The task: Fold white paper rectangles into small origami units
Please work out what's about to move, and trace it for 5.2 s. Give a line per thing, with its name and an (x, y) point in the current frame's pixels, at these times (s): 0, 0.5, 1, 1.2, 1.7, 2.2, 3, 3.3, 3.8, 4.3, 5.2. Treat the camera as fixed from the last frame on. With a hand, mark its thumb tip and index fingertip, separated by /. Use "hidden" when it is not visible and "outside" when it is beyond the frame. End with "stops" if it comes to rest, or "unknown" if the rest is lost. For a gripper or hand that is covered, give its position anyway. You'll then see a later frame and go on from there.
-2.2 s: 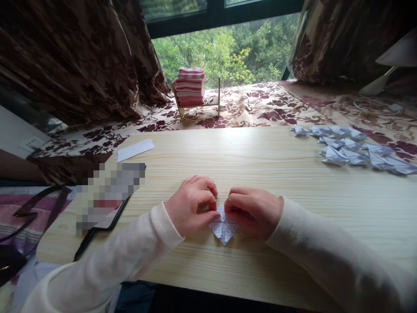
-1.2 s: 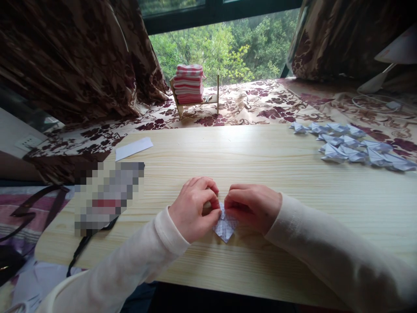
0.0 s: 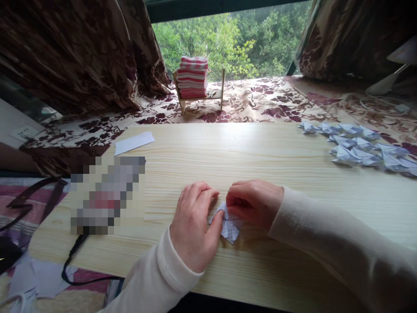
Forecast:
left hand: (218, 210)/(221, 199) (229, 242)/(236, 219) (228, 246)/(233, 218) (225, 248)/(233, 219) (233, 245)/(232, 217) (236, 246)/(235, 218) (234, 239)/(234, 219) (232, 238)/(233, 219) (224, 246)/(233, 223) (223, 242)/(230, 220) (224, 242)/(230, 221)
right hand: (232, 208)/(231, 212) (232, 209)/(230, 212) (232, 208)/(230, 213) (234, 209)/(232, 214) (233, 209)/(232, 212) (232, 210)/(231, 213) (250, 224)/(226, 215) (236, 222)/(226, 215) (249, 219)/(224, 213) (244, 221)/(222, 213) (254, 225)/(225, 212)

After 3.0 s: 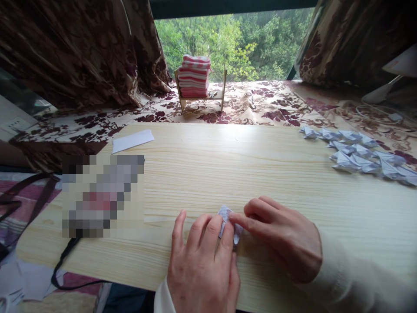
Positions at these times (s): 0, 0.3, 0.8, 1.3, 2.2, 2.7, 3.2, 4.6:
partly folded white origami paper: (228, 223) (227, 220) (229, 227) (228, 226) (227, 226) (222, 222) (226, 234) (227, 220)
left hand: (238, 244)/(237, 223) (236, 243)/(235, 223) (227, 252)/(236, 228) (226, 247)/(233, 224) (227, 247)/(233, 225) (228, 247)/(233, 226) (211, 275)/(226, 249) (228, 246)/(235, 225)
right hand: (254, 229)/(229, 219) (240, 227)/(228, 218) (252, 223)/(227, 217) (248, 226)/(224, 216) (258, 230)/(227, 216) (233, 209)/(222, 199) (266, 248)/(234, 233) (244, 237)/(232, 232)

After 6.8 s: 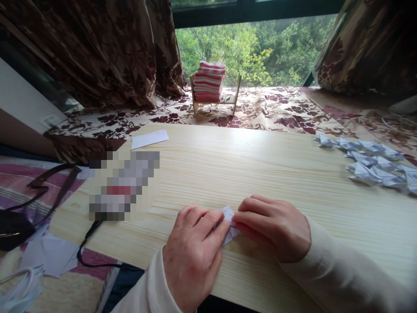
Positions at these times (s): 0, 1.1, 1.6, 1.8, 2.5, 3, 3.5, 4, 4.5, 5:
left hand: (221, 235)/(235, 222) (220, 240)/(234, 224) (219, 241)/(234, 225) (221, 242)/(238, 224) (221, 242)/(236, 225) (223, 239)/(237, 225) (227, 239)/(234, 235) stops
right hand: (241, 222)/(234, 226) (237, 214)/(239, 224) (237, 214)/(240, 224) (236, 216)/(241, 225) (253, 235)/(229, 223) (247, 229)/(234, 223) (237, 235)/(244, 235) (237, 234)/(245, 238) (237, 232)/(238, 240) (238, 240)/(235, 247)

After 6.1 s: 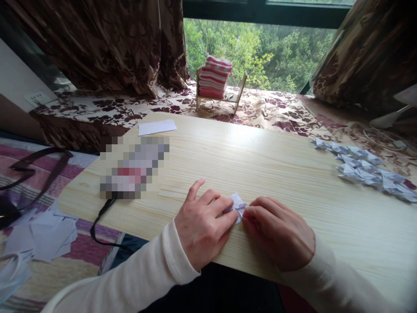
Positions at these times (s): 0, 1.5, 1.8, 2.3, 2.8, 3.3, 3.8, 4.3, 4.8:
left hand: (235, 222)/(242, 216) (232, 225)/(243, 213) (231, 226)/(242, 212) (238, 222)/(241, 215) (228, 226)/(243, 210) (230, 228)/(244, 209) (227, 230)/(243, 212) (229, 229)/(246, 210) (236, 233)/(245, 211)
right hand: (247, 215)/(244, 221) (253, 226)/(238, 221) (255, 226)/(242, 218) (254, 238)/(241, 233) (268, 230)/(247, 209) (247, 222)/(235, 208) (270, 223)/(248, 199) (262, 220)/(244, 202) (270, 204)/(250, 187)

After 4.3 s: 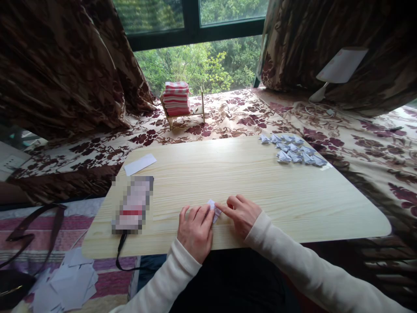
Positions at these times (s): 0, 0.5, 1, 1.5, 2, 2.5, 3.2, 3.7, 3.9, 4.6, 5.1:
right hand: (231, 212)/(217, 204) (233, 200)/(219, 192) (250, 221)/(232, 209) (225, 222)/(221, 218) (218, 220)/(216, 218) (218, 216)/(215, 218) (217, 215)/(219, 222) (219, 214)/(222, 222) stops

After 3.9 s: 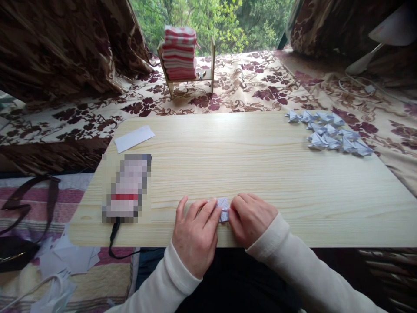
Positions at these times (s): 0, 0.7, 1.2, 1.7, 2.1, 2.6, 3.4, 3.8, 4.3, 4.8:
left hand: (217, 223)/(225, 210) (218, 223)/(225, 209) (220, 225)/(226, 210) (219, 224)/(226, 211) (220, 223)/(227, 209) (226, 227)/(227, 209) (218, 229)/(225, 213) stops
right hand: (233, 206)/(234, 215) (232, 206)/(235, 211) (232, 207)/(234, 211) (245, 220)/(227, 207) (238, 222)/(225, 209) (241, 217)/(237, 211) (226, 218)/(226, 220) (226, 218)/(224, 221) (227, 220)/(224, 223) (228, 221)/(224, 223)

